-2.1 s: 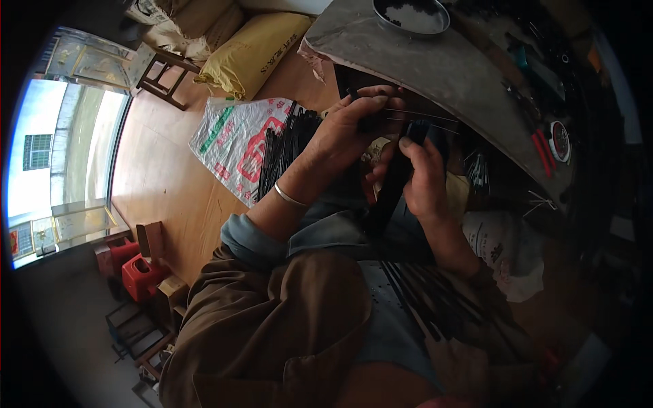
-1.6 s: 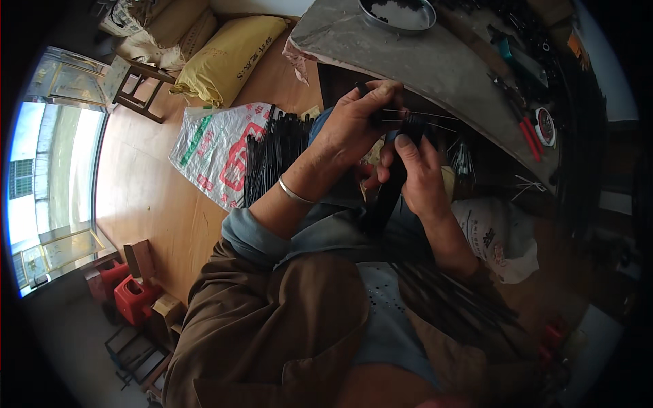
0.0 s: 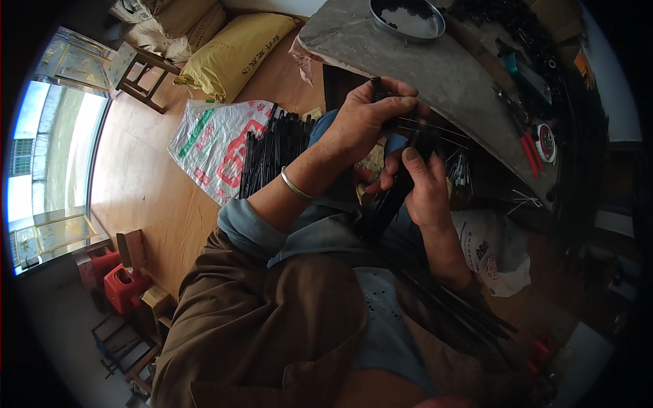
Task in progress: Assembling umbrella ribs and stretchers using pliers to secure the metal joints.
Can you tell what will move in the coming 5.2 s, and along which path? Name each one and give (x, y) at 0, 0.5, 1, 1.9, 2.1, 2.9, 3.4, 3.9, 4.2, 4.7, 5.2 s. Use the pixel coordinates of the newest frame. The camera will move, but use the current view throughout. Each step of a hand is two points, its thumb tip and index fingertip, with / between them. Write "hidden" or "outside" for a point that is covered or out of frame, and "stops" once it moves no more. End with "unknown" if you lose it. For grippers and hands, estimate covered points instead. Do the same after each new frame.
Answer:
black umbrella frame (shaft with wired ribs): (390, 202) (390, 201) (388, 201) (386, 208) (389, 209) (387, 211) (388, 215) (384, 213) (385, 213) (392, 215) (392, 201)
left hand: (407, 99)/(411, 94) (407, 99)/(412, 96) (406, 101)/(410, 97) (398, 126)/(402, 119) (399, 125)/(404, 119) (396, 128)/(401, 124) (392, 124)/(397, 124) (392, 124)/(396, 123) (391, 123)/(399, 123) (400, 133)/(403, 131) (405, 63)/(424, 73)
right hand: (412, 147)/(396, 142) (412, 145)/(397, 142) (405, 146)/(398, 141) (388, 155)/(383, 153) (391, 152)/(382, 156) (387, 157)/(373, 165) (387, 158)/(380, 156) (386, 161)/(381, 160) (385, 159)/(375, 165) (399, 152)/(397, 145) (397, 145)/(396, 127)

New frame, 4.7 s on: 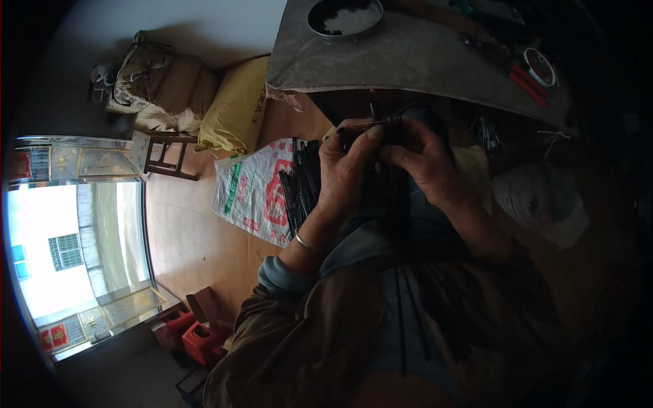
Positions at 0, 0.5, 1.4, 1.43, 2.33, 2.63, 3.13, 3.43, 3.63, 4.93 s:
black umbrella frame (shaft with wired ribs): (398, 207) (392, 194) (391, 193) (391, 193) (393, 193) (392, 194) (390, 193) (394, 189) (395, 190) (397, 196)
left hand: (373, 129)/(378, 125) (345, 66)/(373, 63) (376, 85)/(388, 75) (376, 84)/(388, 75) (370, 87)/(384, 72) (372, 90)/(384, 75) (355, 86)/(380, 78) (347, 82)/(374, 78) (384, 122)/(380, 106) (377, 129)/(382, 110)
right hand: (382, 146)/(382, 140) (376, 141)/(373, 125) (383, 136)/(379, 133) (383, 135)/(380, 133) unknown

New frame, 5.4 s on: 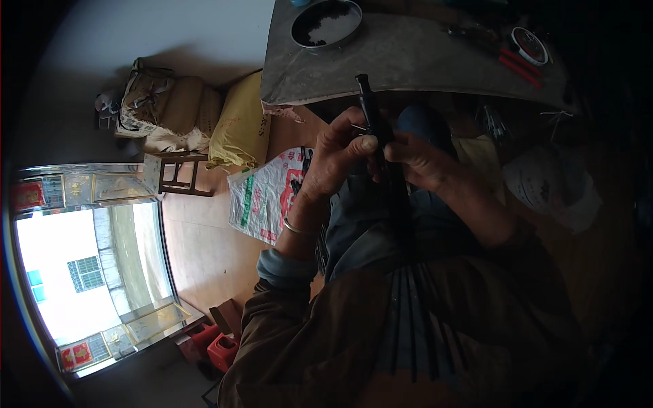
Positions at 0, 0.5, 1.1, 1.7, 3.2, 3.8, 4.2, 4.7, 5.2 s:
black umbrella frame (shaft with wired ribs): (397, 199) (397, 193) (385, 145) (379, 136) (379, 147) (376, 153) (376, 157) (370, 155) (367, 155)
left hand: (375, 138)/(378, 118) (370, 126)/(366, 95) (368, 93)/(364, 79) (373, 98)/(370, 83) (369, 117)/(363, 98) (371, 120)/(363, 104) (367, 125)/(360, 105) (360, 110)/(356, 99) (356, 112)/(354, 102)
right hand: (381, 147)/(365, 146) (382, 136)/(368, 131) (377, 104)/(375, 98) (377, 113)/(382, 96) (374, 130)/(381, 133) (373, 132)/(376, 132) (370, 132)/(375, 138) (363, 133)/(367, 137) (363, 134)/(369, 134)

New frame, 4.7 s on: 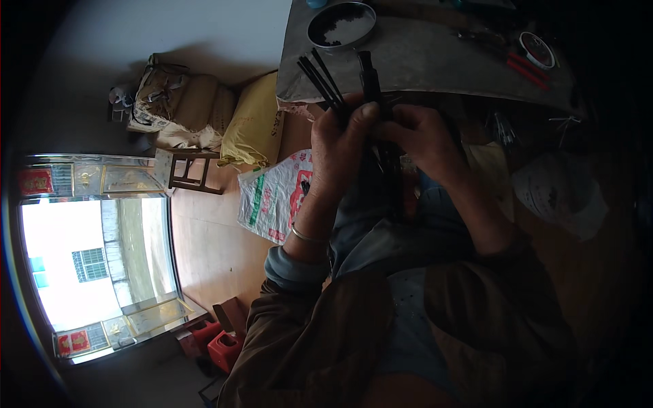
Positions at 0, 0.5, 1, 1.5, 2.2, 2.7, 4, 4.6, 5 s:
black umbrella frame (shaft with wired ribs): (382, 151) (379, 151) (382, 152) (377, 152) (381, 155) (370, 154) (366, 150) (370, 152) (370, 147)
left hand: (373, 107)/(369, 97) (369, 109)/(367, 100) (372, 115)/(368, 103) (365, 110)/(367, 101) (369, 117)/(366, 105) (350, 113)/(355, 105) (354, 111)/(356, 104) (357, 111)/(363, 104) (351, 100)/(360, 94)
right hand: (375, 130)/(379, 134) (375, 131)/(381, 132) (378, 132)/(390, 141) (376, 133)/(380, 136) (380, 132)/(389, 142) (366, 130)/(375, 141) (373, 127)/(370, 131) (374, 127)/(370, 133) (376, 116)/(367, 119)

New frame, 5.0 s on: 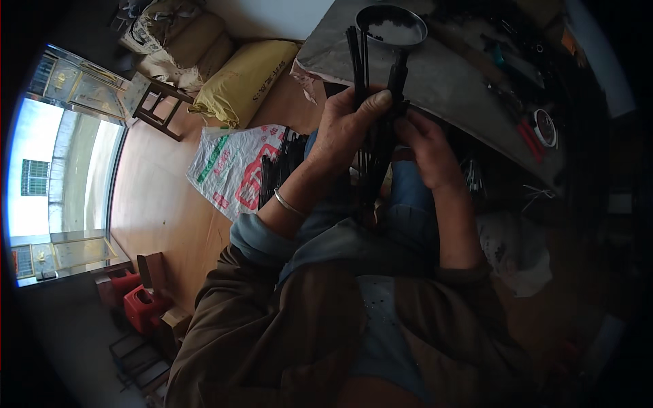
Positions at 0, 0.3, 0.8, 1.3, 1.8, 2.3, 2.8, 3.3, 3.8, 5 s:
black umbrella frame (shaft with wired ribs): (380, 145) (377, 141) (368, 137) (370, 136) (371, 135) (376, 136) (373, 138) (372, 141) (375, 145) (374, 147)
left hand: (387, 95)/(392, 93) (383, 98)/(388, 94) (374, 89)/(376, 86) (375, 89)/(378, 87) (375, 88)/(377, 87) (378, 94)/(380, 91) (385, 97)/(378, 92) (375, 97)/(382, 93) (380, 108)/(391, 103) (385, 113)/(390, 101)
right hand: (397, 119)/(384, 118) (390, 121)/(383, 127) (381, 113)/(381, 119) (382, 110)/(381, 117) (382, 110)/(377, 117) (385, 109)/(379, 116) (381, 114)/(378, 122) (379, 119)/(381, 128) (381, 127)/(379, 141) (384, 128)/(385, 139)

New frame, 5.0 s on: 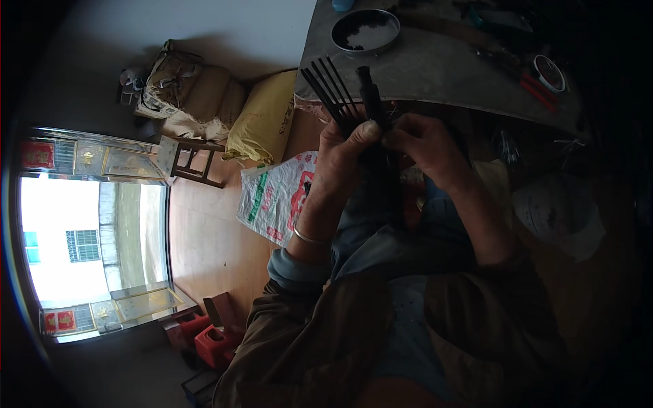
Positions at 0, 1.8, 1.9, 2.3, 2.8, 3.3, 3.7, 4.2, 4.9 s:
black umbrella frame (shaft with wired ribs): (377, 156) (384, 154) (385, 152) (383, 146) (382, 143) (385, 141) (386, 143) (391, 140) (391, 146)
left hand: (373, 123)/(377, 109) (370, 109)/(392, 111) (369, 109)/(392, 110) (369, 104)/(396, 112) (363, 96)/(387, 102) (366, 99)/(392, 103) (369, 102)/(394, 96) (385, 105)/(404, 111) (388, 112)/(400, 114)
right hand: (382, 135)/(389, 144) (385, 134)/(381, 107) (386, 135)/(381, 108) (389, 134)/(383, 110) (382, 120)/(377, 99) (382, 124)/(379, 102) (395, 115)/(394, 107) (416, 103)/(412, 105) (514, 89)/(522, 86)

